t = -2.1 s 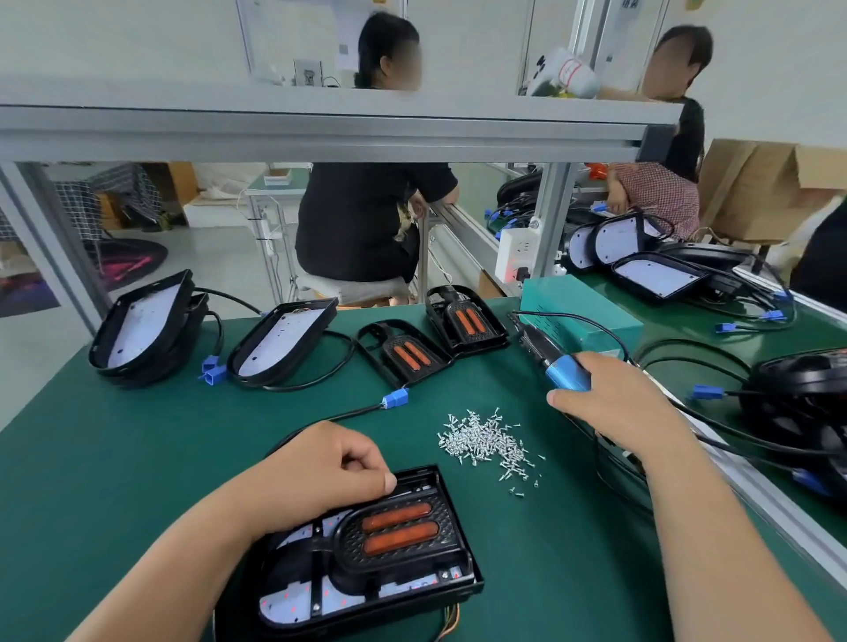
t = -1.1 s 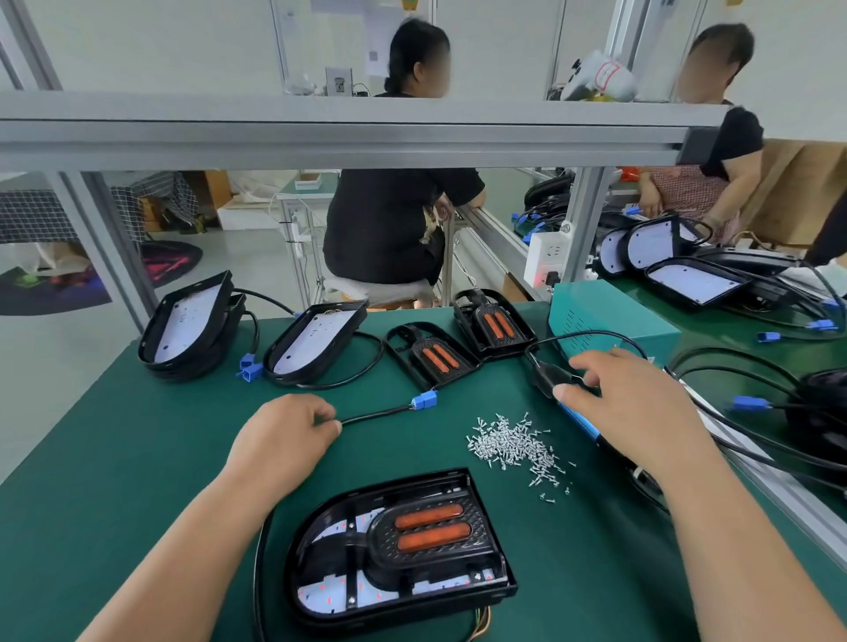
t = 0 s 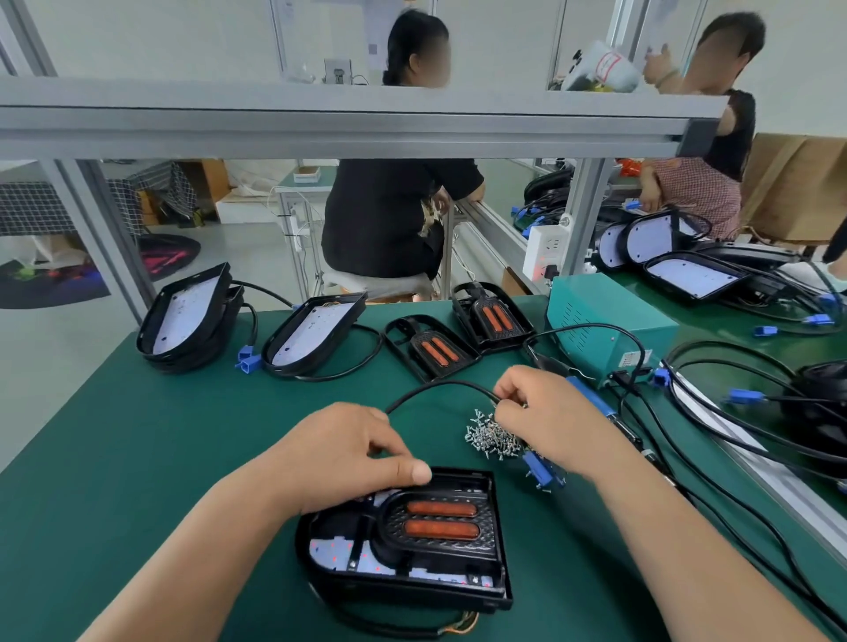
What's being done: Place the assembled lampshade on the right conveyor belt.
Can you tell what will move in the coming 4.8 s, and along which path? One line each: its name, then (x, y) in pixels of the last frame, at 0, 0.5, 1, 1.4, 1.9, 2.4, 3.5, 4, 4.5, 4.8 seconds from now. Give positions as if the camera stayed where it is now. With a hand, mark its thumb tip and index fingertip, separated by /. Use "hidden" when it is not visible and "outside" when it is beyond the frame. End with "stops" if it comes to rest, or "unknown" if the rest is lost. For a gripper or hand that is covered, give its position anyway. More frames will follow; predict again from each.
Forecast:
assembled black lampshade with cable: (406, 540) (409, 479) (397, 448) (398, 444) (399, 416) (423, 414) outside outside outside outside
left hand: (427, 471)/(416, 467) (394, 424)/(368, 443) (366, 398)/(343, 422) (368, 397)/(343, 421) (363, 378)/(344, 410) (334, 389)/(351, 397) (337, 388)/(358, 392) unknown
right hand: (498, 408)/(497, 409) (508, 403)/(506, 404) (478, 417)/(462, 406) (476, 414)/(450, 419) (433, 405)/(430, 388) (473, 395)/(455, 383) outside outside outside outside

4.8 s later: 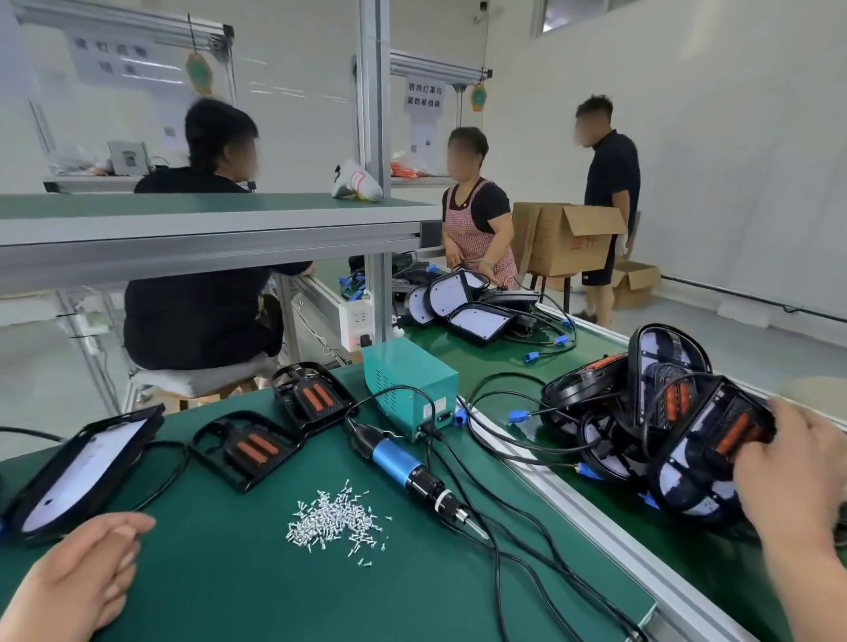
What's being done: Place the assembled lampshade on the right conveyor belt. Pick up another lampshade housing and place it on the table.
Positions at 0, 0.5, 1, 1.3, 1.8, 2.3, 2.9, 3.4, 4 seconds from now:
assembled black lampshade with cable: (712, 450) (691, 469) (586, 445) hidden hidden hidden hidden hidden hidden
black lampshade housing with white LED board: (82, 473) (82, 473) (82, 473) (82, 473) (84, 476) (85, 539) (88, 641) outside outside
black insert with two orange reflectors: (246, 447) (246, 447) (246, 447) (246, 447) (246, 447) (246, 447) (246, 447) (234, 450) (224, 452)
left hand: (117, 542)/(148, 536) (127, 534)/(155, 530) (119, 534)/(149, 524) (76, 565)/(108, 528) outside/(4, 550) outside (71, 563)/(28, 613) (136, 566)/(43, 609) (137, 545)/(178, 582)
right hand: (762, 462)/(773, 413) (721, 438)/(706, 392) (478, 445)/(466, 436) (257, 505)/(248, 495) (98, 517)/(85, 459) (99, 603)/(84, 580) (182, 488)/(195, 494) (234, 461)/(266, 443) (235, 478)/(243, 437)

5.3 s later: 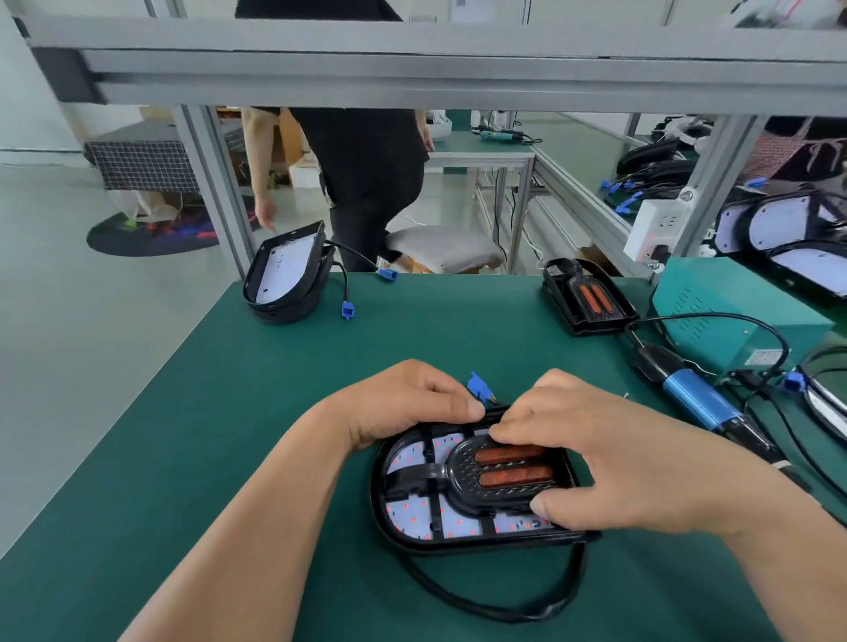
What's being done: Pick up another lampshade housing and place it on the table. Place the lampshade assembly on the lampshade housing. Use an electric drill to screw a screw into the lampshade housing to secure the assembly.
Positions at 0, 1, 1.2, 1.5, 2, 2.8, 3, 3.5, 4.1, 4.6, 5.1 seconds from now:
blue and black electric screwdriver: (715, 412) (717, 408) (715, 409) (722, 386) (742, 341) (703, 323) (700, 328) (694, 327) (685, 327) (674, 340) (668, 331)
black lampshade housing with white LED board: (476, 483) (515, 509) stops
black insert with two orange reflectors: (487, 474) (532, 490) stops
left hand: (481, 410)/(475, 424) (514, 435)/(506, 445) (482, 395)/(494, 415) (450, 384)/(469, 366) (456, 380)/(477, 371) (481, 381)/(499, 383) (481, 390)/(498, 386) (487, 392)/(502, 389) (496, 403)/(505, 394) (503, 413)/(511, 402) (507, 414)/(512, 403)
right hand: (537, 500)/(508, 457) (675, 421)/(711, 390) (689, 424)/(725, 399) (702, 394)/(715, 365) (718, 319)/(703, 325) (686, 272)/(684, 288) (678, 286)/(676, 300) (715, 281)/(687, 290) (703, 284)/(685, 290) (638, 311)/(662, 297) (638, 298)/(660, 295)

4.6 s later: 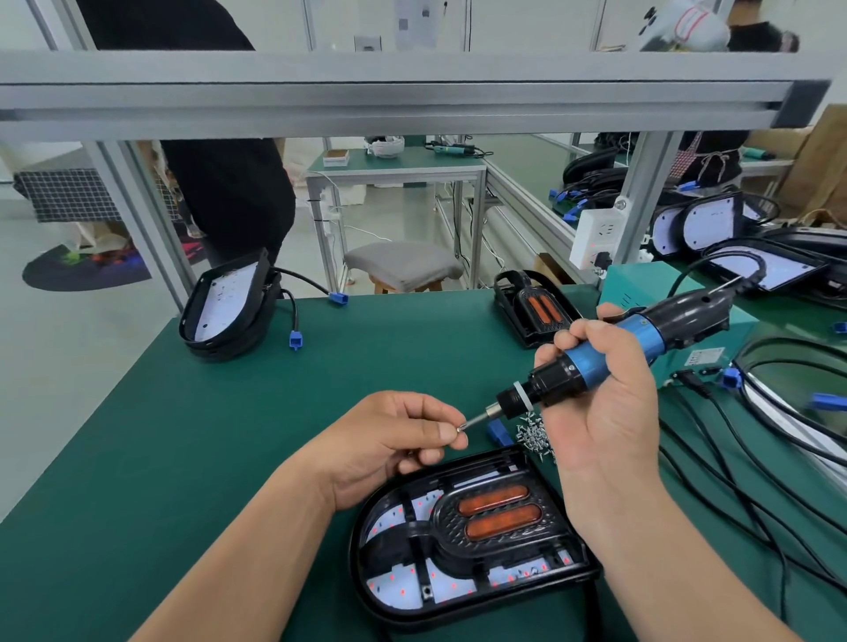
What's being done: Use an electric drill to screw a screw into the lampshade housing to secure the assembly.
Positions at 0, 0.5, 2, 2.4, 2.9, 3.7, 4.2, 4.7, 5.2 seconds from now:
blue and black electric screwdriver: (606, 355) (600, 347) (630, 352) (635, 336) (624, 332) (580, 334) (589, 335) (618, 353) (599, 359)
small silver screw: (458, 430) (458, 428) (504, 443) (513, 457) (511, 467) (503, 471) (503, 470) hidden hidden
left hand: (453, 439)/(460, 427) (455, 441)/(461, 428) (473, 452)/(429, 479) (477, 461)/(447, 479) (478, 461)/(448, 480) (479, 463)/(446, 477) (479, 463)/(449, 479) (427, 436)/(453, 426) (444, 401)/(447, 420)
right hand: (572, 327)/(595, 310) (571, 313)/(592, 310) (623, 303)/(624, 314) (609, 302)/(615, 294) (591, 306)/(596, 294) (528, 324)/(535, 302) (537, 340)/(535, 298) (611, 303)/(606, 310) (591, 313)/(590, 318)

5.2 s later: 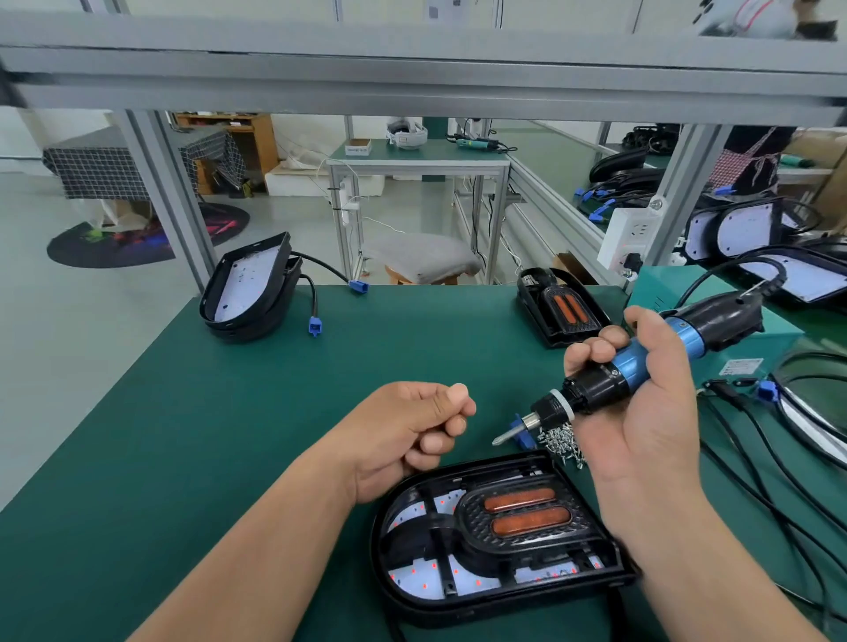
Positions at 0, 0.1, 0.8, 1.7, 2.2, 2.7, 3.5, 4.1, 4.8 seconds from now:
blue and black electric screwdriver: (637, 363) (638, 362) (646, 360) (641, 354) (638, 350) (644, 349) (631, 346) (632, 348) (553, 359)
black lampshade housing with white LED board: (498, 539) (498, 539) (498, 539) (498, 539) (498, 539) (498, 539) (498, 539) (498, 539) (493, 564)
small silver screw: hidden hidden (477, 424) (480, 431) (481, 430) (485, 431) (481, 426) (474, 433) (441, 500)
left hand: (467, 396)/(470, 416) (466, 400)/(480, 414) (474, 429)/(478, 420) (483, 446)/(488, 428) (486, 453)/(488, 430) (486, 445)/(491, 432) (480, 440)/(481, 421) (444, 449)/(447, 466) (436, 480)/(433, 489)
right hand: (631, 313)/(628, 318) (630, 314)/(631, 319) (640, 309)/(641, 320) (633, 304)/(634, 304) (635, 301)/(630, 298) (634, 303)/(635, 300) (626, 303)/(624, 315) (626, 303)/(622, 307) (507, 351)/(522, 314)

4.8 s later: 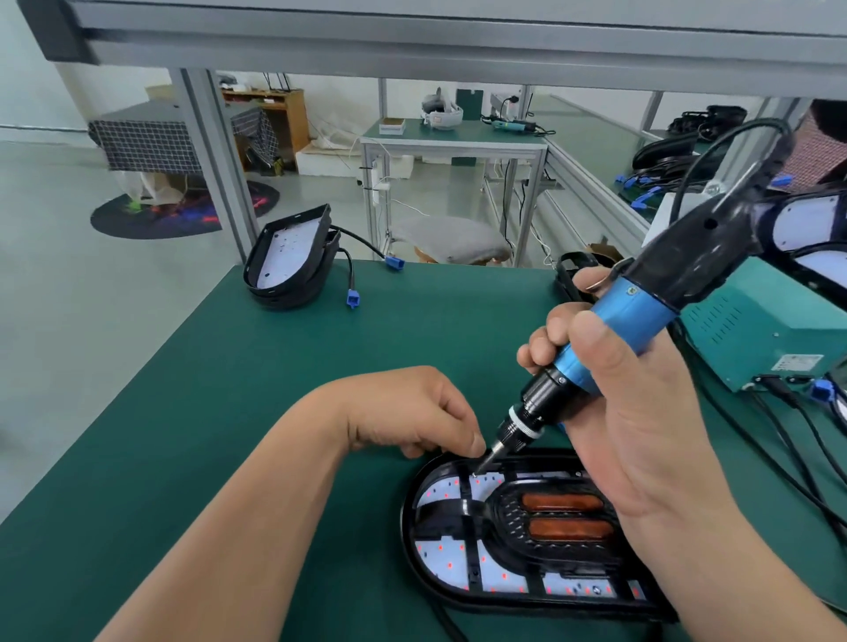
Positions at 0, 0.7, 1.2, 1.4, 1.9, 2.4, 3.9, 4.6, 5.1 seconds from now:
blue and black electric screwdriver: (611, 334) (583, 346) (588, 352) (653, 330) (670, 335) (691, 336) (672, 341) (634, 347) (609, 359)
small silver screw: (476, 473) (469, 487) (468, 485) (464, 490) hidden hidden hidden hidden hidden
small silver screw: hidden hidden hidden hidden hidden (498, 403) (506, 408) (484, 530) (478, 563)
left hand: (474, 452)/(471, 461) (475, 455)/(466, 464) (481, 457)/(472, 467) (467, 433)/(475, 453) (481, 389)/(485, 395) (489, 409)/(510, 405) (495, 411)/(514, 402) (498, 454)/(500, 452) (504, 460)/(495, 468)
right hand: (565, 322)/(579, 288) (542, 355)/(534, 303) (532, 369)/(542, 309) (615, 314)/(622, 271) (643, 301)/(657, 288) (663, 299)/(686, 288) (662, 293)/(661, 300) (595, 319)/(591, 294) (554, 361)/(542, 315)

